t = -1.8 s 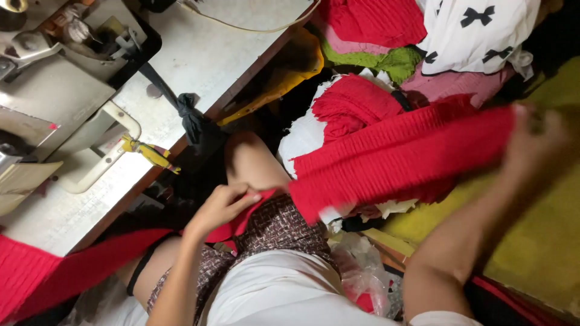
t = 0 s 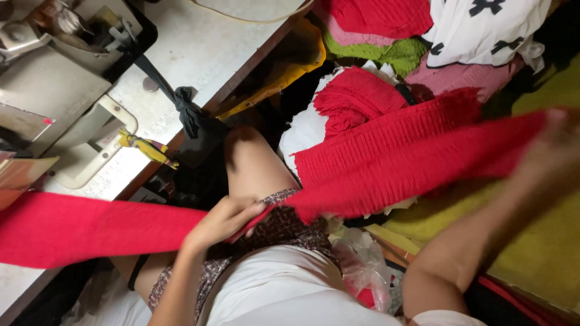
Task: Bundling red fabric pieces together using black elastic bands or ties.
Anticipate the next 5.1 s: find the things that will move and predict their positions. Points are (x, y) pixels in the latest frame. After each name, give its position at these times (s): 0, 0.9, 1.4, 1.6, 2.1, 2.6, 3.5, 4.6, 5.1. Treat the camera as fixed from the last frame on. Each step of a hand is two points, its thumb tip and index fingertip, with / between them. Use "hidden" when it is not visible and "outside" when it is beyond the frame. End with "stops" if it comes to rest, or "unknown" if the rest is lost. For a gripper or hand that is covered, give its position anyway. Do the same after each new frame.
thread snips: hidden (304, 181) (449, 215) (466, 184) (501, 115) (305, 173) hidden (300, 185) hidden
red pleated fabric strip: (421, 165) (385, 144) (385, 144) (385, 144) hidden hidden hidden hidden hidden
red pleated fabric strip: (113, 228) (144, 208) (272, 223) (318, 193) (388, 147) (382, 146) (382, 146) hidden hidden
red pleated fabric strip: hidden hidden (18, 202) (81, 230) (138, 203) (137, 206) hidden (384, 145) (384, 145)
red pleated fabric strip: hidden hidden hidden hidden hidden hidden (126, 224) (154, 202) (327, 270)
left hand: (263, 208)/(252, 226) (280, 185)/(281, 185) (214, 237)/(218, 224) (204, 280)/(173, 286) (285, 173)/(278, 182) (292, 178)/(285, 178) (271, 227)/(251, 239) (282, 181)/(280, 183) (71, 284)/(84, 274)
right hand: (556, 111)/(562, 122) (302, 190)/(312, 186) (458, 196)/(494, 204) unknown

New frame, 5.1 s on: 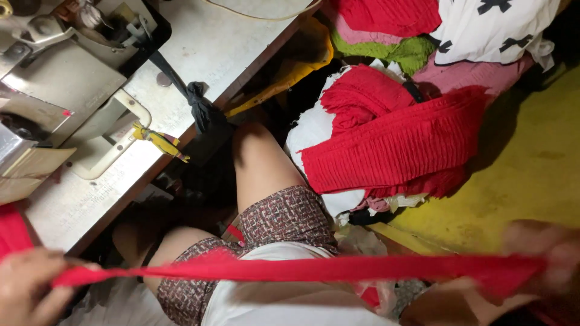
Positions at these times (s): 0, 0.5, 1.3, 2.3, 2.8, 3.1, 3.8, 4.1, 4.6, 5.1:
thread snips: hidden hidden (512, 93) (286, 196) (225, 271) (325, 169) (501, 105) (493, 98) (337, 181) (290, 178)
red pleated fabric strip: (335, 268) (445, 179) (401, 140) (395, 148) (395, 148) (395, 148) hidden hidden hidden hidden
red pleated fabric strip: (16, 235) (137, 212) (133, 195) (139, 197) outside (227, 231) (392, 147) (386, 151) (391, 146) (391, 146)
red pleated fabric strip: hidden hidden hidden hidden hidden outside (161, 246) (160, 248) (173, 237) (181, 237)
left hand: (87, 274)/(99, 265) (290, 211)/(276, 226) (278, 174)/(274, 171) (253, 213)/(257, 187) unknown
right hand: (512, 266)/(511, 281) (578, 116)/(573, 120) (495, 83)/(510, 94) (259, 202)/(275, 205) (205, 281)/(193, 284) (297, 173)/(290, 166) (479, 99)/(492, 109) (475, 93)/(491, 100) (336, 180)/(347, 170) (286, 185)/(293, 179)

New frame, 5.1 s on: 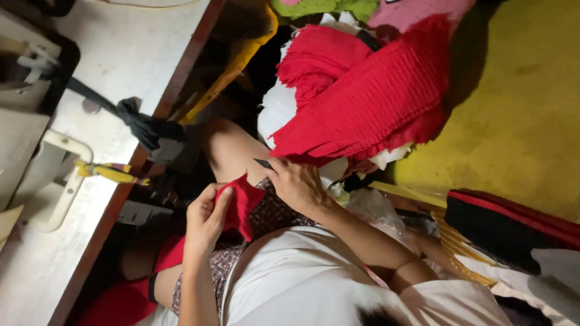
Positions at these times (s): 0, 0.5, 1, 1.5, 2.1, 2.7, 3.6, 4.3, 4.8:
thread snips: (266, 165) (503, 138) (457, 33) (446, 47) (429, 68) (276, 161) hidden (284, 169) (337, 181)
red pleated fabric strip: (170, 254) (353, 206) (365, 115) (434, 110) (348, 106) (348, 106) (348, 106) hidden hidden
red pleated fabric strip: hidden (125, 281) (169, 225) (172, 236) (164, 224) (161, 233) (405, 149) (349, 106) (349, 106)
red pleated fabric strip: hidden hidden (2, 307) (2, 307) (2, 307) (2, 307) (72, 281) (120, 234) (129, 246)
left hand: (230, 188)/(237, 192) (232, 270)/(224, 281) (263, 191)/(254, 181) (266, 216)/(264, 217) (236, 173)/(241, 182) (236, 178)/(243, 188) (238, 254)/(214, 268) (250, 173)/(252, 178) (239, 237)/(241, 216)
right hand: (264, 173)/(269, 164) (485, 127)/(488, 131) (447, 21)/(461, 30) (566, 15)/outside (412, 58)/(424, 57) (276, 173)/(284, 164) (560, 42)/(576, 63) (276, 176)/(288, 165) (312, 194)/(312, 182)

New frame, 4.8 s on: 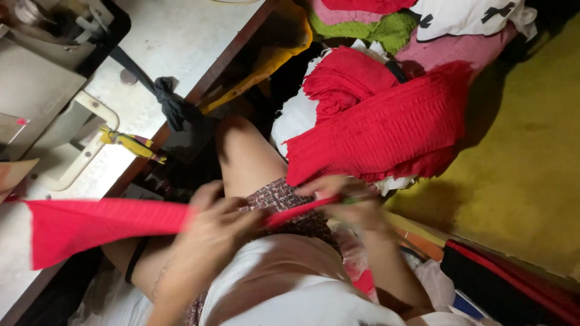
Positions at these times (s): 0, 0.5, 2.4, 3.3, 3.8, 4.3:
thread snips: (355, 195) hidden hidden (286, 161) (329, 195) hidden
red pleated fabric strip: (150, 219) (435, 204) (378, 128) hidden hidden hidden
red pleated fabric strip: hidden (90, 245) (430, 167) (375, 127) stops
red pleated fabric strip: hidden hidden (195, 248) (169, 224) (205, 237) (424, 160)
red pleated fabric strip: hidden hidden (19, 305) (2, 279) (2, 279) (145, 256)
left hand: (255, 231)/(261, 211) (213, 272)/(192, 284) (205, 233)/(193, 247) (224, 189)/(232, 189) (272, 232)/(292, 214) (228, 234)/(208, 246)
right hand: (329, 202)/(331, 191) outside/(571, 144) (543, 72)/(558, 85) (284, 170)/(293, 160) (312, 221)/(307, 198) (516, 96)/(519, 96)

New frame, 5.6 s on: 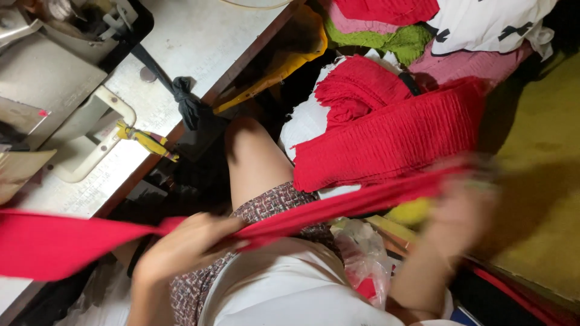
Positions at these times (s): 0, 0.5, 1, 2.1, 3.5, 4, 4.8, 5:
thread snips: (480, 174) (527, 103) (312, 174) hidden hidden (506, 106) (311, 183) (320, 185)
red pleated fabric strip: (322, 210) (401, 140) (391, 135) (391, 135) hidden hidden hidden hidden
red pleated fabric strip: (59, 243) (174, 243) (170, 221) (430, 163) (389, 138) hidden hidden hidden
red pleated fabric strip: hidden (34, 281) (34, 281) (136, 260) (404, 221) (392, 143) (392, 138) (392, 138)
red pleated fabric strip: hidden hidden hidden hidden (83, 253) (142, 220) (160, 213) (160, 214)
left hand: (247, 243)/(234, 242) (252, 188)/(243, 198) (260, 176)/(260, 184) (255, 220)/(233, 232) (223, 265)/(224, 264) (275, 194)/(282, 188) (290, 173)/(286, 175) (292, 178)/(289, 179)
right hand: (458, 185)/(454, 182) (515, 86)/(533, 95) (310, 182)/(319, 167) (571, 96)/outside (550, 210)/(548, 205) (494, 91)/(515, 105) (305, 187)/(311, 181) (303, 192)/(310, 173)

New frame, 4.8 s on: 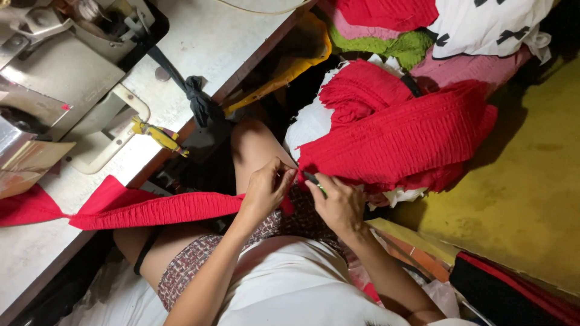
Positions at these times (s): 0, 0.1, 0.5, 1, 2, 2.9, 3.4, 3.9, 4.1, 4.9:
thread snips: (314, 182) (323, 183) (405, 173) (370, 172) (314, 169) (385, 190) (521, 107) (319, 176) (312, 173) hidden
red pleated fabric strip: (168, 207) (168, 207) (248, 207) (445, 199) (391, 139) (391, 139) hidden hidden hidden hidden
red pleated fabric strip: (25, 208) (25, 208) (25, 208) (157, 227) (182, 212) (238, 215) (400, 154) (389, 139) stops
red pleated fabric strip: hidden hidden hidden (39, 219) (39, 219) (39, 219) (148, 228) (163, 210) (160, 211) hidden
red pleated fabric strip: hidden hidden hidden hidden hidden hidden (26, 211) (26, 211) (26, 211) (130, 232)
left hand: (294, 171)/(290, 174) (296, 176)/(293, 177) (276, 218)/(275, 205) (266, 210)/(247, 223) (269, 172)/(272, 181) (282, 215)/(296, 204) (258, 193)/(240, 204) (267, 177)/(270, 180) (264, 181)/(269, 182) (241, 225)/(219, 235)
right hand: (309, 186)/(314, 180) (307, 190)/(314, 172) (377, 180)/(388, 168) outside (308, 178)/(320, 173) (352, 184)/(358, 168) (494, 96)/(520, 103) (312, 183)/(323, 174) (309, 179)/(317, 172) unknown

